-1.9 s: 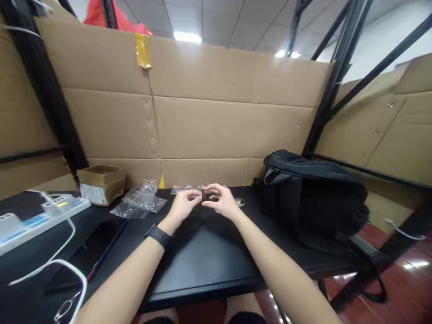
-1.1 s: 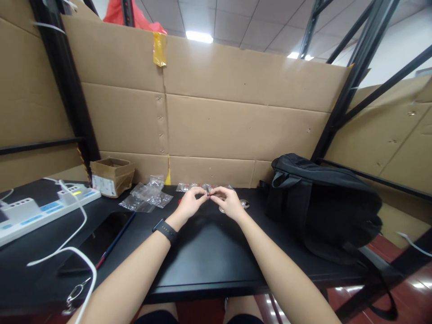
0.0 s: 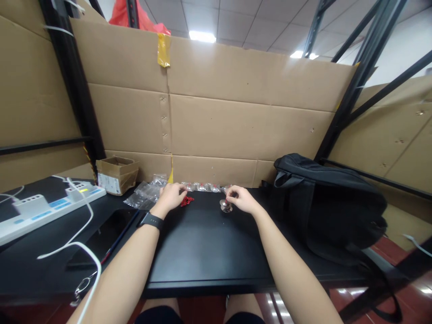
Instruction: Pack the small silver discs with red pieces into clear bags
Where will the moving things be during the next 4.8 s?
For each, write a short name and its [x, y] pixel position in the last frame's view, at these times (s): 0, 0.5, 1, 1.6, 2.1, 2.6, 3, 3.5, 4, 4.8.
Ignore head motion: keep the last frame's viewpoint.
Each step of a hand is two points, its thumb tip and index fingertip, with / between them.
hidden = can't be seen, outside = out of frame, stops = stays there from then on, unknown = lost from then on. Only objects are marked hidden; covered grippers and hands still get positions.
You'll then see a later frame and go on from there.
small silver disc: [225, 206] [216, 215] [212, 213] [208, 190] [211, 197] [222, 195] [223, 193] [233, 187] [232, 196] [226, 208]
small silver disc: hidden [225, 208] [225, 208] [219, 193] [213, 198] [225, 195] [225, 193] [235, 187] [234, 196] [228, 208]
left hand: [188, 192]/[189, 192] [217, 213]/[219, 214] [211, 206]/[210, 211] [206, 192]/[207, 194] [211, 197]/[210, 199] [174, 201]/[175, 190] [165, 193]/[171, 189] [207, 201]/[213, 207] [220, 215]/[222, 210] [217, 222]/[223, 214]
right hand: [227, 198]/[228, 199] [229, 209]/[226, 206] [227, 206]/[226, 206] [222, 192]/[222, 193] [214, 197]/[211, 191] [216, 200]/[216, 190] [218, 199]/[218, 190] [228, 191]/[228, 183] [232, 202]/[229, 194] [232, 212]/[229, 207]

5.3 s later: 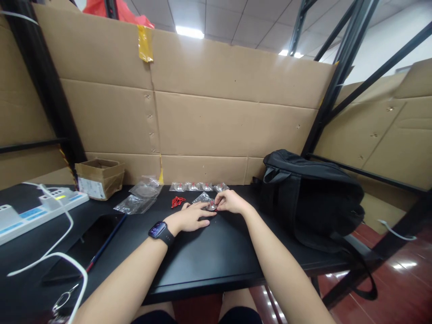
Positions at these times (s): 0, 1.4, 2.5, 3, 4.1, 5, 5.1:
small clear plastic bag: [205, 202] [211, 200] [209, 203] [236, 178] [232, 185] stops
small silver disc: hidden hidden hidden [237, 200] [238, 200] [203, 193] [203, 193]
left hand: [209, 224]/[217, 215] [203, 203]/[203, 206] [203, 203]/[205, 205] [184, 189]/[188, 186] [196, 196]/[197, 197] [200, 195]/[201, 196] [200, 195]/[201, 196]
right hand: [216, 211]/[215, 206] [216, 201]/[216, 202] [213, 205]/[211, 199] [240, 185]/[238, 180] [240, 205]/[233, 196] [202, 202]/[205, 190] [202, 203]/[205, 192]

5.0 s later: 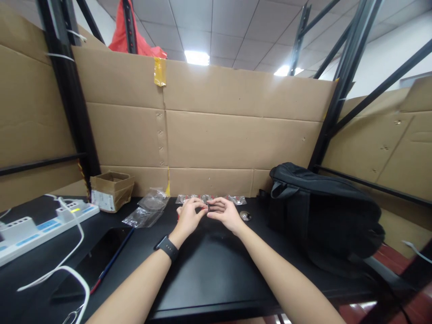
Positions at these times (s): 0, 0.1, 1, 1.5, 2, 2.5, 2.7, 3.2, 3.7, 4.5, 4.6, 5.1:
small silver disc: [209, 207] [209, 207] [209, 207] [212, 213] [214, 221] [219, 222] stops
small silver disc: hidden hidden hidden hidden hidden [243, 212] [243, 213] [219, 202] [212, 204] [210, 206] stops
small red piece: [205, 207] [205, 207] [209, 208] [212, 214] [215, 220] [220, 220] [220, 220] [220, 220] hidden hidden hidden hidden
left hand: [206, 209]/[207, 209] [206, 209]/[207, 210] [207, 208]/[208, 209] [211, 216]/[214, 212] [206, 215]/[210, 212] [186, 215]/[187, 215] [186, 213]/[186, 218] [204, 206]/[206, 204] stops
right hand: [208, 217]/[211, 204] [208, 218]/[211, 205] [210, 209]/[209, 210] [213, 218]/[213, 218] [219, 219]/[219, 219] [245, 220]/[239, 212] [245, 220]/[239, 211] [217, 211]/[215, 198] [210, 214]/[210, 200] [208, 215]/[210, 201] [207, 215]/[212, 204] [210, 208]/[208, 205]

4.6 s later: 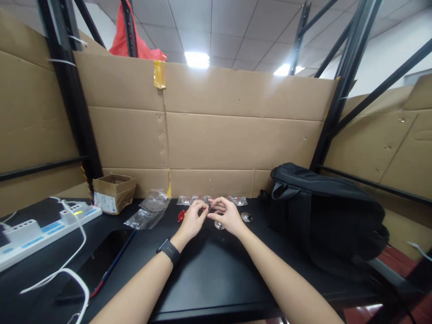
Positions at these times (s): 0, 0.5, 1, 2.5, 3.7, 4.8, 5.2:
small silver disc: [220, 224] [220, 224] [220, 224] [213, 202] [208, 206] [214, 203] [216, 204]
small silver disc: [211, 208] [209, 208] [206, 218] [207, 203] [206, 206] [213, 203] [215, 204]
small red piece: [207, 208] [208, 209] [209, 217] [203, 202] hidden hidden hidden
left hand: [208, 208]/[209, 210] [207, 207]/[207, 209] [204, 203]/[208, 205] [207, 204]/[207, 204] [205, 205]/[204, 204] [167, 207]/[166, 209] [160, 214]/[163, 213]
right hand: [208, 217]/[213, 206] [210, 210]/[209, 207] [212, 214]/[210, 215] [216, 202]/[216, 204] [211, 213]/[209, 200] [214, 210]/[214, 199] [216, 209]/[216, 199]

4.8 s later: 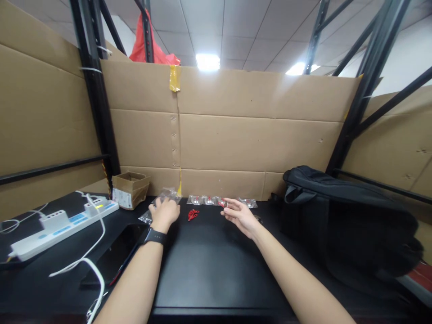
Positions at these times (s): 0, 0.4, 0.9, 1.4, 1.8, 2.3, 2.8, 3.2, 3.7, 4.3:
small silver disc: [225, 204] [226, 205] [231, 201] [238, 205] [233, 218] [232, 222] [228, 228] [224, 225] [224, 228] [223, 221]
small silver disc: [223, 204] [225, 205] [229, 201] [236, 205] [232, 219] [231, 223] [226, 229] [223, 226] [222, 229] [222, 222]
small clear plastic bag: hidden [166, 200] [190, 190] [219, 223] stops
left hand: [178, 206]/[177, 207] [172, 212]/[174, 212] [188, 195]/[190, 186] [213, 217]/[225, 209] [219, 225]/[224, 219] [224, 230]/[226, 222] [223, 232]/[225, 226] [220, 232]/[225, 225] [221, 237]/[227, 223] [221, 240]/[227, 217]
right hand: [225, 211]/[225, 200] [226, 210]/[226, 200] [231, 207]/[230, 196] [232, 212]/[232, 200] [228, 229]/[228, 221] [229, 233]/[230, 226] [233, 232]/[227, 227] [224, 233]/[225, 223] [228, 229]/[223, 220] [222, 231]/[222, 217]

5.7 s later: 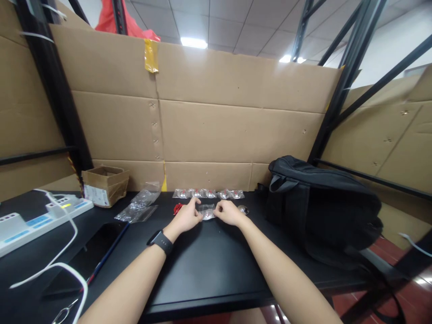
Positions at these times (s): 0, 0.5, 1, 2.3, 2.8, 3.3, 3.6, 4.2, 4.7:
small clear plastic bag: [207, 212] [206, 212] [206, 215] [238, 193] stops
small silver disc: [243, 210] [243, 210] [243, 210] [243, 210] [242, 204] [228, 195] [206, 199] [206, 204] [205, 205]
small red piece: hidden hidden hidden hidden hidden [195, 201] [203, 201] [203, 206] [202, 206]
left hand: [200, 217]/[203, 204] [201, 217]/[206, 205] [199, 218]/[209, 209] [170, 191]/[168, 185] [181, 206]/[179, 208] [196, 198]/[194, 200] [205, 200]/[203, 203] [207, 208]/[206, 206] [208, 206]/[208, 208]
right hand: [215, 212]/[216, 213] [212, 213]/[207, 202] [214, 211]/[210, 212] [239, 208]/[237, 200] [242, 214]/[238, 205] [224, 204]/[222, 192] [208, 208]/[208, 194] [206, 215]/[207, 197] [204, 215]/[208, 197]

